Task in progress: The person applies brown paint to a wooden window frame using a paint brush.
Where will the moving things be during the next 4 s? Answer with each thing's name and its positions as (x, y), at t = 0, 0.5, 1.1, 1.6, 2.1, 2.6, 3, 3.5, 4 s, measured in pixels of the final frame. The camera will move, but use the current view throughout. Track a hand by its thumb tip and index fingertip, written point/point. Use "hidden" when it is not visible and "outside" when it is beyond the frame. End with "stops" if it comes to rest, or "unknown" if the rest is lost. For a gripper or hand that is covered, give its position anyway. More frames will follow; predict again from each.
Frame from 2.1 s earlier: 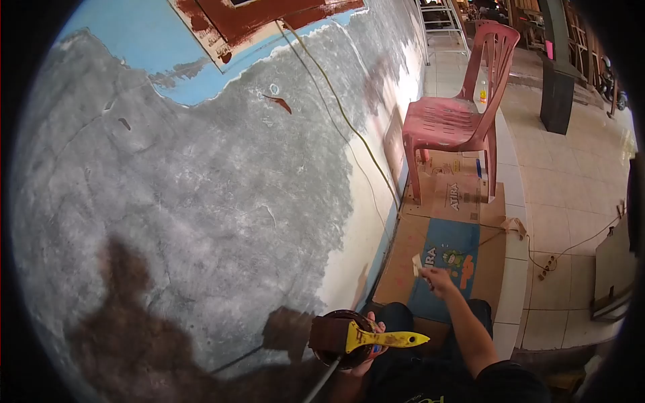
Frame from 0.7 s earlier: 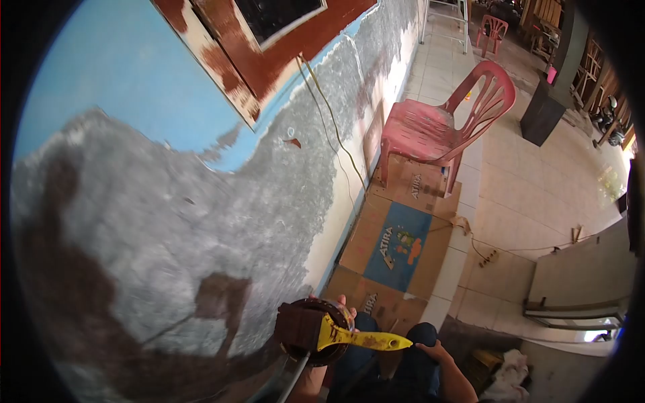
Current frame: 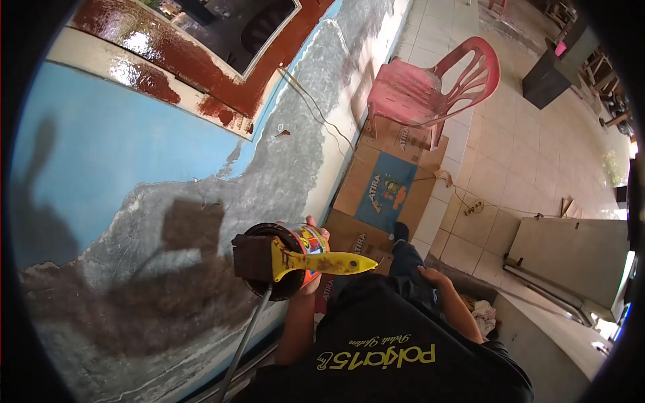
yellow-handled paint brush: (288, 260) (287, 247) (271, 254) hidden hidden hidden hidden hidden hidden
open can of brown paint: (283, 259) (276, 250) (261, 259) hidden hidden hidden hidden hidden hidden
grey stirring rod: (245, 343) (260, 342) (258, 339) hidden hidden hidden hidden hidden hidden
left hand: (277, 250)/(283, 223) (273, 249)/(275, 217) (259, 257)/(263, 228) unknown
right hand: (418, 268)/(423, 275) (454, 167)/(450, 183) (386, 165)/(401, 154) (317, 177)/(337, 160) (328, 141)/(343, 125) (323, 100)/(332, 87) (303, 108)/(310, 92) (291, 109)/(295, 92) (286, 107)/(285, 90)

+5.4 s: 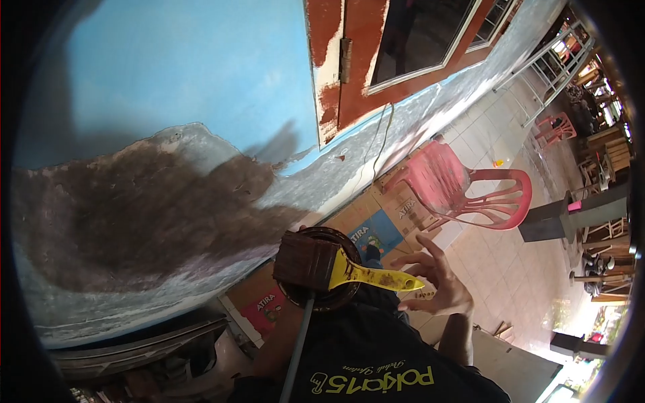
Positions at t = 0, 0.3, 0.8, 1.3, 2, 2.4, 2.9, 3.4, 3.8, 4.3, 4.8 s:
yellow-handled paint brush: hidden (360, 276) (396, 270) (412, 283) (376, 294) (359, 293) (350, 285) (404, 282) (398, 277) (403, 272) (414, 268)
open can of brown paint: hidden hidden (351, 278) (348, 276) (342, 275) (338, 276) (336, 275) (335, 271) (335, 267) hidden hidden
grey stirring rod: hidden hidden (333, 348) (334, 350) (335, 350) (331, 352) (329, 350) (327, 348) (317, 340) hidden hidden
right hand: (400, 304)/(419, 238) (392, 307)/(396, 272) (440, 298)/(431, 270) (468, 303)/(457, 281) (407, 319)/(415, 314) (386, 318)/(392, 315) (375, 307)/(381, 307) (464, 284)/(449, 282) (455, 282)/(440, 277) (452, 281)/(439, 273) (459, 285)/(448, 272)

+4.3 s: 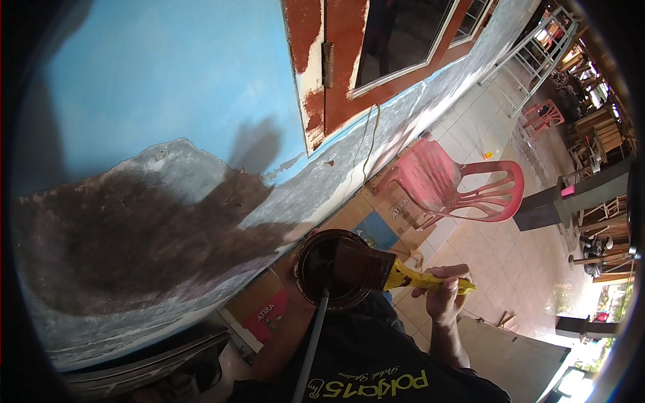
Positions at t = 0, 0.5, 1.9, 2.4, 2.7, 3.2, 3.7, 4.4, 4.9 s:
yellow-handled paint brush: (400, 274) (412, 270) (413, 260) (425, 229) (437, 180) (439, 124) (421, 78) (408, 58) (405, 66)
open can of brown paint: hidden hidden (338, 251) (342, 232) (350, 205) (359, 179) (351, 175) (338, 201) (332, 205)
grey stirring rod: hidden hidden (333, 330) (340, 314) (365, 294) (386, 261) (383, 245) (369, 257) (364, 260)
right hand: (451, 279)/(437, 273) (458, 283)/(446, 270) (456, 274)/(439, 255) (474, 245)/(455, 227) (486, 187)/(467, 175) (478, 111)/(454, 110) (463, 75)/(439, 71) (450, 59)/(430, 53) (451, 68)/(427, 60)

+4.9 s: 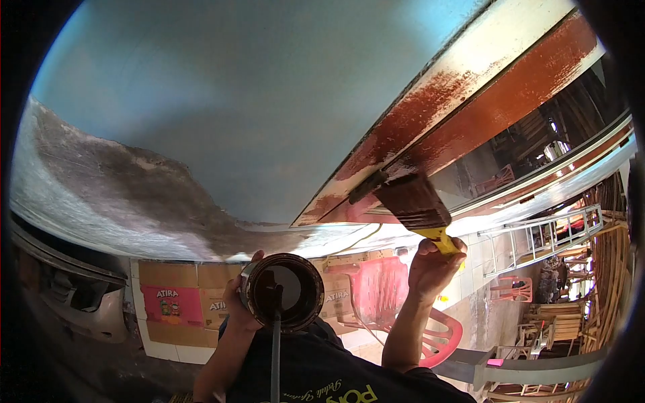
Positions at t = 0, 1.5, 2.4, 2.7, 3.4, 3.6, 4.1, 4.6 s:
yellow-handled paint brush: (431, 231) (451, 241) (422, 256) (426, 261) (389, 261) (400, 254) (411, 242) (375, 245)
open can of brown paint: (281, 292) (264, 294) (261, 294) (259, 295) (255, 294) (253, 295) (251, 293) (230, 298)
grey stirring rod: (276, 353) (255, 351) (252, 351) (250, 353) (242, 349) (241, 350) (236, 350) (205, 348)
left hand: (234, 275)/(260, 252) (219, 280)/(243, 254) (214, 282)/(239, 256) (212, 280)/(238, 255) (207, 282)/(231, 256) (205, 283)/(230, 257) (206, 280)/(232, 257) (220, 276)/(250, 264)
right hand: (466, 260)/(453, 239) (463, 297)/(470, 268) (424, 315)/(434, 288) (424, 314)/(432, 292) (395, 313)/(405, 295) (406, 306)/(416, 288) (442, 277)/(429, 264) (392, 281)/(389, 273)

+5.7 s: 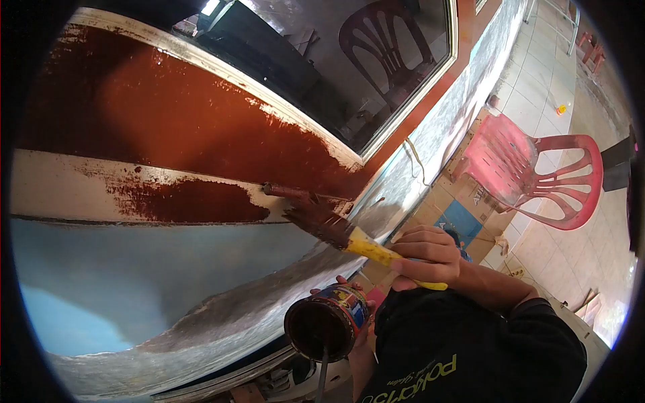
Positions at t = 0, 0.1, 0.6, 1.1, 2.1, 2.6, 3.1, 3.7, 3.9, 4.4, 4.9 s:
yellow-handled paint brush: (360, 243) (368, 235) (358, 228) (351, 231) (290, 197) (310, 186) (311, 212) (403, 187) (370, 213) (381, 221) (374, 195)
right hand: (387, 285)/(393, 263) (392, 279)/(400, 257) (389, 274)/(396, 249) (393, 280)/(395, 250) (416, 251)/(379, 198) (424, 246)/(397, 202) (399, 261)/(375, 238) (466, 202)/(454, 192) (412, 244)/(415, 232) (412, 260)/(419, 239) (414, 233)/(420, 212)

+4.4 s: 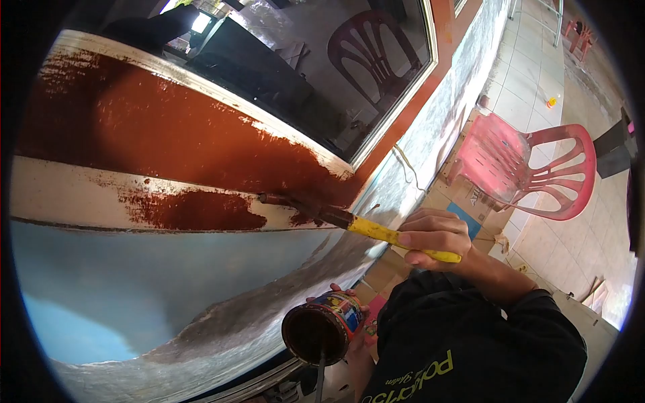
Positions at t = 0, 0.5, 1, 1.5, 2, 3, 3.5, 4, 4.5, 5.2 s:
yellow-handled paint brush: (364, 226) (355, 202) (360, 195) (362, 206) (368, 194) (468, 234) (465, 302) (450, 344) (411, 372) (383, 396)
open can of brown paint: (321, 329) (323, 328) (324, 330) (326, 330) (329, 331) (337, 329) (352, 324) (358, 332) (358, 333) (369, 340)
grey stirring rod: (321, 376) (323, 376) (327, 378) (326, 378) (327, 380) (328, 378) (336, 374) (342, 376) (344, 377) (364, 393)
left hand: (311, 330)/(313, 301) (313, 331)/(317, 301) (315, 333)/(317, 302) (316, 334)/(318, 303) (319, 332)/(322, 303) (329, 326)/(338, 301) (344, 310)/(361, 295) (343, 321)/(372, 304) (335, 324)/(359, 301) (329, 332)/(348, 306)
right hand: (397, 261)/(401, 240) (395, 234)/(399, 214) (399, 226)/(404, 208) (402, 226)/(405, 213) (409, 219)/(410, 203) (519, 232)/(490, 231) (498, 325)/(482, 307) (465, 365)/(465, 344) (441, 387)/(436, 378) outside

